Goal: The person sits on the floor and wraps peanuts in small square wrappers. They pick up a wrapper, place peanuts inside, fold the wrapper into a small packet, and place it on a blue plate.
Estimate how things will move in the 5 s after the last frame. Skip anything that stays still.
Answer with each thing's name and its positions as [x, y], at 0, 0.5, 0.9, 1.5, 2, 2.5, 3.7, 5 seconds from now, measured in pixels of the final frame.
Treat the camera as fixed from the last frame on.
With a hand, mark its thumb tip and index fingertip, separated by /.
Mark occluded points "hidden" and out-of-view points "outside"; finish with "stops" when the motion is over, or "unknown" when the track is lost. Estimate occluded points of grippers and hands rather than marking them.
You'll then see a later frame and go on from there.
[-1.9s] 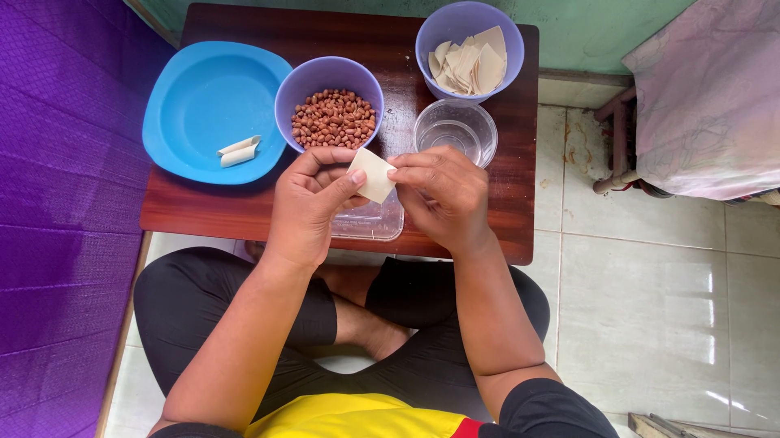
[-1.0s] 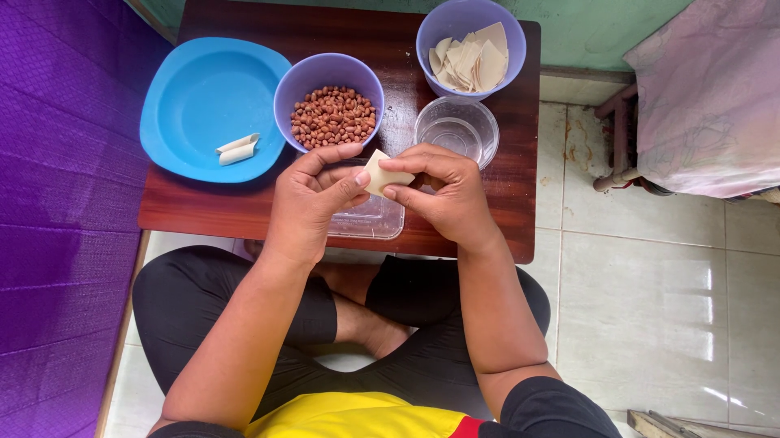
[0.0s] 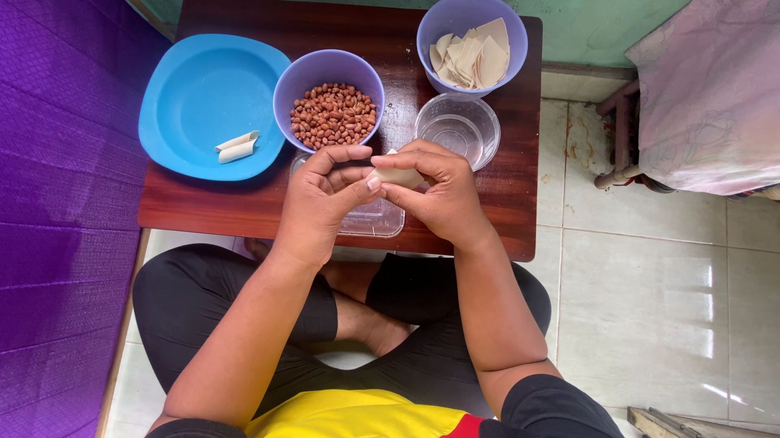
small square pale dough wrapper: [396, 174] [391, 175] [387, 177] [379, 184] [374, 186] [378, 183] [373, 180] [370, 171]
left hand: [379, 180]/[366, 151] [380, 179]/[365, 145] [375, 178]/[363, 149] [372, 174]/[363, 145] [366, 165]/[362, 154] [374, 175]/[372, 173] [371, 170]/[368, 165] [362, 166]/[362, 163]
right hand: [373, 187]/[374, 157] [371, 189]/[372, 156] [370, 191]/[372, 152] [383, 174]/[383, 158] [383, 178]/[381, 175] [397, 169]/[393, 176] [382, 183]/[385, 183] [386, 178]/[385, 180]

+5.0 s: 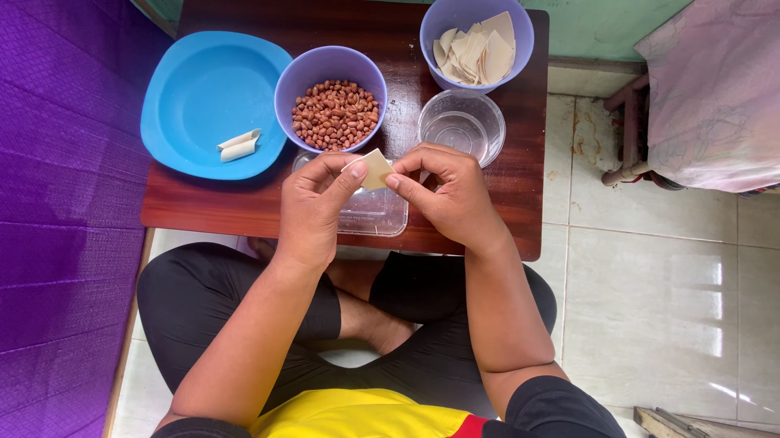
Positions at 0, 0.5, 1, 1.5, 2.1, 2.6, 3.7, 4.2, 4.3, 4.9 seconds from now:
small square pale dough wrapper: [372, 169] [382, 155] [375, 164] [378, 177] [385, 181] [387, 183] [389, 181] [385, 189] [384, 189] [380, 181]
left hand: [364, 164]/[364, 161] [358, 162]/[367, 147] [365, 169]/[342, 158] [375, 173]/[363, 152] [379, 175]/[368, 151] [379, 176]/[366, 150] [379, 179]/[372, 162] [368, 174]/[368, 185] [366, 173]/[367, 187] [367, 175]/[367, 181]
right hand: [388, 177]/[388, 178] [395, 173]/[396, 153] [389, 170]/[392, 153] [388, 175]/[388, 166] [396, 157]/[394, 153] [395, 159]/[396, 170] [400, 157]/[404, 182] [393, 164]/[398, 188] [392, 169]/[399, 191] [392, 175]/[403, 200]

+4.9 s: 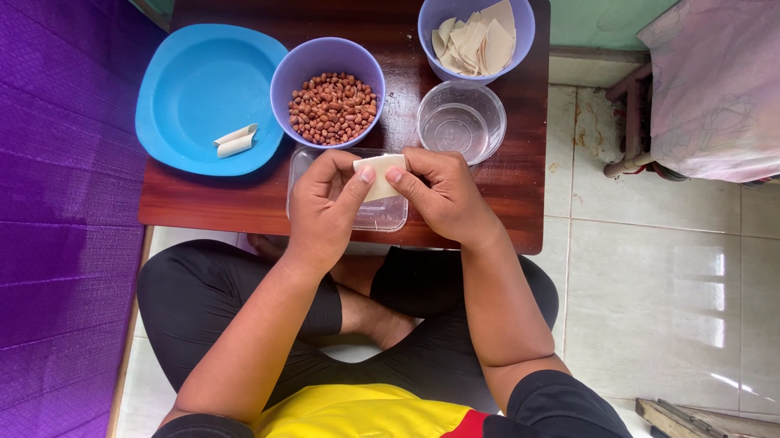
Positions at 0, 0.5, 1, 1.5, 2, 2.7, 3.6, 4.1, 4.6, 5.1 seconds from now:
left hand: [365, 168]/[366, 175] [369, 170]/[366, 163] [371, 173]/[358, 143] [372, 173]/[357, 144] [356, 162]/[343, 151] [377, 177]/[377, 194] [374, 178]/[375, 196] [356, 164]/[372, 170] [364, 173]/[356, 147] [372, 188]/[359, 145]
right hand: [391, 169]/[402, 194] [395, 166]/[410, 192] [395, 163]/[411, 190] [395, 164]/[411, 191] [387, 166]/[397, 189] [393, 164]/[409, 189] [393, 164]/[399, 184] [383, 168]/[384, 160] [381, 176]/[380, 162] [398, 155]/[395, 124]

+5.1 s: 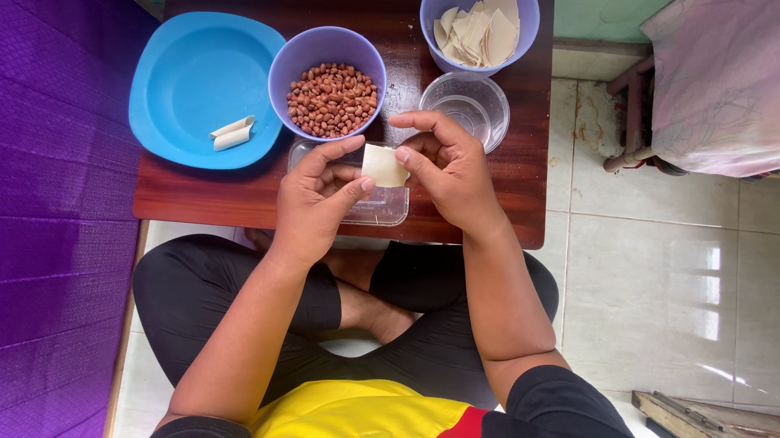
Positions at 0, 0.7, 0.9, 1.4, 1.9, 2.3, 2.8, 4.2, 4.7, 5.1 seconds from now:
small square pale dough wrapper: [385, 165] [348, 206] [340, 218] [331, 246] [330, 314] [328, 271] [330, 287] [328, 153] [333, 153] [335, 157]
left hand: [374, 181]/[359, 137] [336, 216]/[331, 179] [324, 230]/[322, 193] [309, 265]/[311, 226] [310, 324]/[311, 294] [307, 283]/[308, 254] [309, 306]/[308, 277] [322, 157]/[318, 167] [332, 157]/[330, 165] [336, 168]/[334, 170]
right hand: [400, 148]/[397, 116] [365, 202]/[352, 156] [371, 223]/[365, 173] [358, 259]/[358, 224] [323, 345]/[318, 315] [348, 297]/[344, 277] [361, 277]/[357, 280] [340, 147]/[349, 162] [339, 152]/[348, 170] [335, 152]/[346, 169]

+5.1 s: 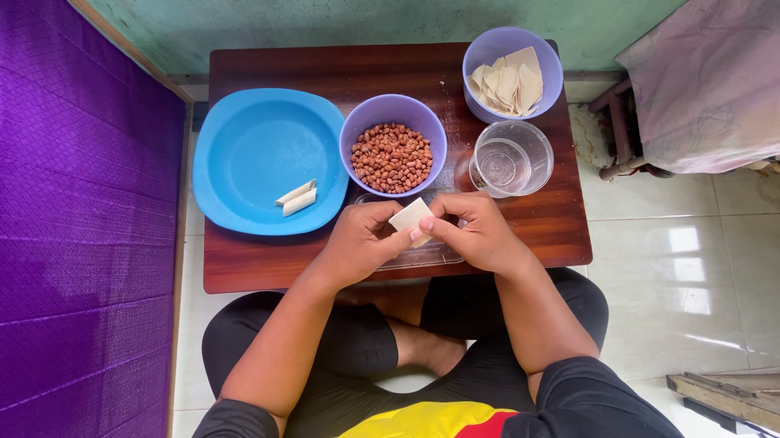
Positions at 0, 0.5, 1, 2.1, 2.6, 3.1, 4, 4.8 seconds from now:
left hand: [413, 231]/[409, 232] [415, 236]/[406, 237] [419, 243]/[410, 242] [399, 217]/[395, 217] [416, 239]/[406, 238] [414, 236]/[405, 237] [418, 239]/[409, 227] [405, 229]/[399, 226]
right hand: [418, 218]/[427, 232] [421, 220]/[433, 229] [424, 214]/[435, 228] [422, 219]/[433, 228] [420, 213]/[427, 228] [422, 212]/[427, 227] [421, 208]/[425, 225] [416, 213]/[421, 217]

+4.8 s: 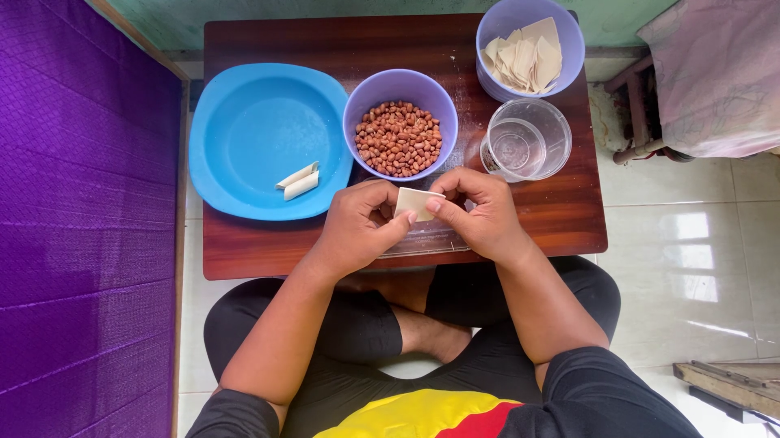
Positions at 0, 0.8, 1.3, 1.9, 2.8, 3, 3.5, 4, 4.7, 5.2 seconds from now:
left hand: [412, 216]/[405, 213] [407, 203]/[409, 191] [404, 204]/[406, 190] [401, 206]/[407, 213] [398, 259]/[415, 238] [406, 267]/[423, 238] [395, 255]/[408, 233] [404, 268]/[419, 239] stops
right hand: [424, 199]/[429, 204] [425, 203]/[431, 193] [429, 203]/[435, 182] [433, 205]/[437, 209] [438, 222]/[441, 217] [430, 228]/[435, 219] [429, 230]/[433, 221] [432, 218]/[436, 208] stops

